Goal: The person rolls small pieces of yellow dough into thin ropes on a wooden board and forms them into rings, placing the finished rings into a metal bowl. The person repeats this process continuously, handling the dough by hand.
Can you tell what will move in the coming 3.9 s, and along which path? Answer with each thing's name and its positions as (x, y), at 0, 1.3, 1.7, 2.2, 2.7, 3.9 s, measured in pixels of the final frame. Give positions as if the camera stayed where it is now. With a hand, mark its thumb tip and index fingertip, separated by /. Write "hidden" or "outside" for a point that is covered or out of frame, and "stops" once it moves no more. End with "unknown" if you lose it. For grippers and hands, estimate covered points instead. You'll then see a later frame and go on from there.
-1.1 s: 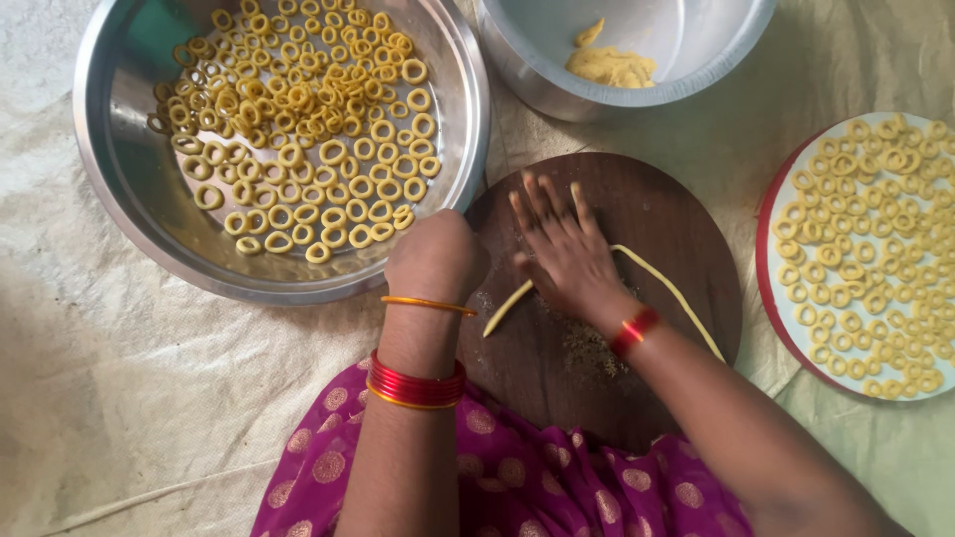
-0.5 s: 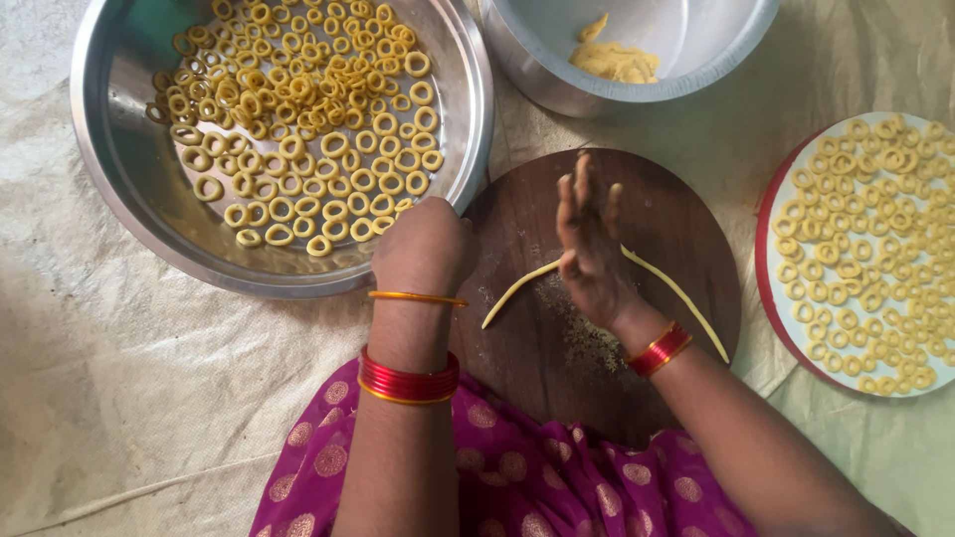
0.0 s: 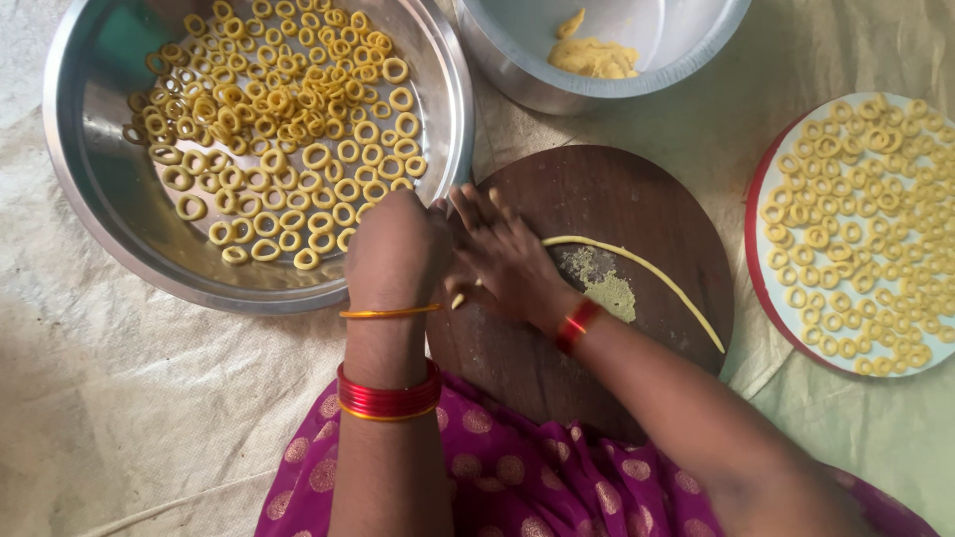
thin yellow dough rope: (586, 240) (603, 252) (619, 260) (610, 299) (600, 269) (589, 263)
left hand: (437, 208)/(417, 224) (486, 274)/(479, 267) (473, 284)/(478, 284) (461, 281)/(457, 287) (425, 298)/(416, 297) (417, 214)/(412, 223)
right hand: (449, 290)/(443, 215) (700, 286)/(699, 278) (745, 275)/(742, 265) (742, 293)/(738, 279) (736, 288)/(726, 274) (427, 317)/(463, 236)

